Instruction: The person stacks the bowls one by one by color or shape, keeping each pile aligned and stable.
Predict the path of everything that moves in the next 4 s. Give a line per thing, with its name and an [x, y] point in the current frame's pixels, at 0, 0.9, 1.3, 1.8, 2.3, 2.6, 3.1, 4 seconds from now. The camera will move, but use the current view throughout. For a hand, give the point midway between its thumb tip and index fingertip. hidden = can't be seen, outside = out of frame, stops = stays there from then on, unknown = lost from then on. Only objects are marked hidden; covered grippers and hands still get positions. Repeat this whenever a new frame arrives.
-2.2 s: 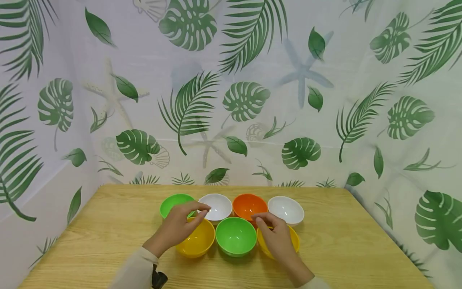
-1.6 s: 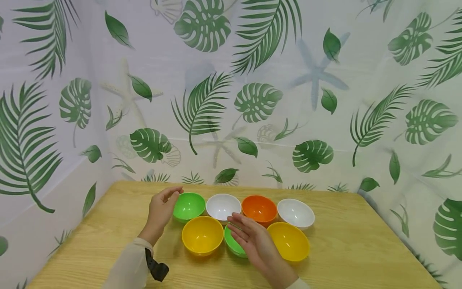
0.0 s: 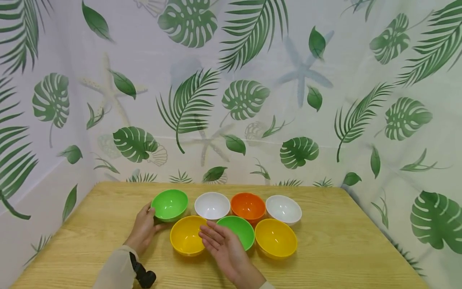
green plastic bowl: [170, 206] [176, 201] [182, 204] [193, 208] [201, 208] [208, 211] [214, 216] [233, 246]
left hand: [166, 200] [172, 190] [177, 193] [186, 194] [193, 198] [199, 202] [204, 210] [223, 233]
right hand: [221, 216] [225, 208] [224, 207] [218, 209] [223, 206] [228, 208] [236, 214] [252, 239]

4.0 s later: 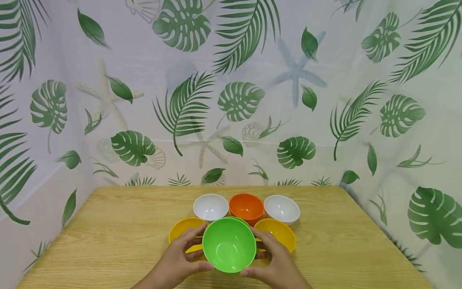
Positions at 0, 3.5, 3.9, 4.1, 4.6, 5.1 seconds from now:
green plastic bowl: [229, 245] [234, 279] stops
left hand: [219, 233] [226, 249] [219, 234] [218, 229] [220, 226] [222, 227]
right hand: [249, 238] [261, 265] [268, 236] [266, 220] [257, 206] [251, 207]

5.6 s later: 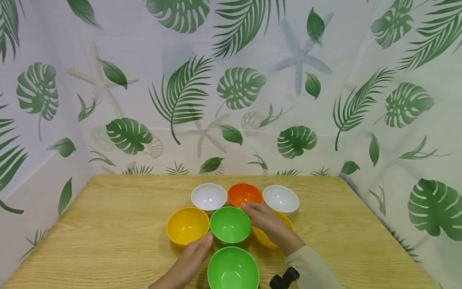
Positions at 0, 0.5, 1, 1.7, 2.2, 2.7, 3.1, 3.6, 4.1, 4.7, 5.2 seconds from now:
green plastic bowl: [230, 226] [230, 226] [229, 224] [229, 215] [228, 212] [229, 211] [228, 215] [232, 220] [235, 226] [237, 234] [239, 244]
left hand: [222, 224] [223, 222] [222, 222] [219, 215] [218, 212] [218, 211] [218, 211] [223, 215] [226, 217] [229, 224] [230, 232]
right hand: [248, 200] [246, 200] [247, 197] [257, 194] [254, 198] [248, 207] [247, 209] [250, 213] [253, 217] [255, 228] [257, 238]

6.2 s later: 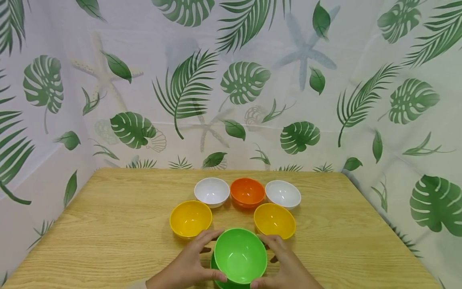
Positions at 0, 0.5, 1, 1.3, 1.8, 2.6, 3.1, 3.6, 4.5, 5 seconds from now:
left hand: [234, 242] [232, 249] [231, 251] [232, 250] [232, 250] [230, 243] [234, 206] [239, 194] [243, 198] [244, 198]
right hand: [257, 248] [255, 252] [255, 252] [256, 252] [256, 251] [259, 250] [265, 239] [270, 239] stops

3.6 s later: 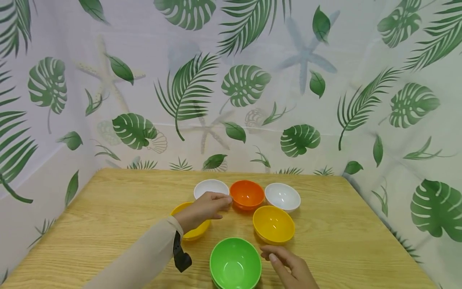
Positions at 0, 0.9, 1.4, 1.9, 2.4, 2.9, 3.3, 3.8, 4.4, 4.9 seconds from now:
right hand: [269, 241] [270, 241] [271, 242] [271, 243] [286, 212] [288, 197] [284, 196] [282, 194] stops

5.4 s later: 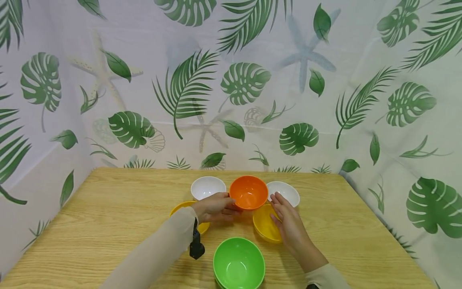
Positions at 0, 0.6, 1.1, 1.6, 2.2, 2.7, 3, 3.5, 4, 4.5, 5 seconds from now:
orange plastic bowl: [248, 193] [250, 193] [251, 192] [255, 196] [257, 194] [257, 194] [255, 199] [253, 205] [250, 211] [247, 220] [245, 229]
left hand: [244, 196] [245, 194] [244, 191] [248, 196] [245, 187] [244, 186] [244, 190] [242, 193] [240, 201] [238, 206] [238, 215]
right hand: [279, 193] [277, 194] [273, 195] [272, 196] [274, 194] [273, 195] [273, 198] [270, 202] [267, 208] [264, 216] [263, 223]

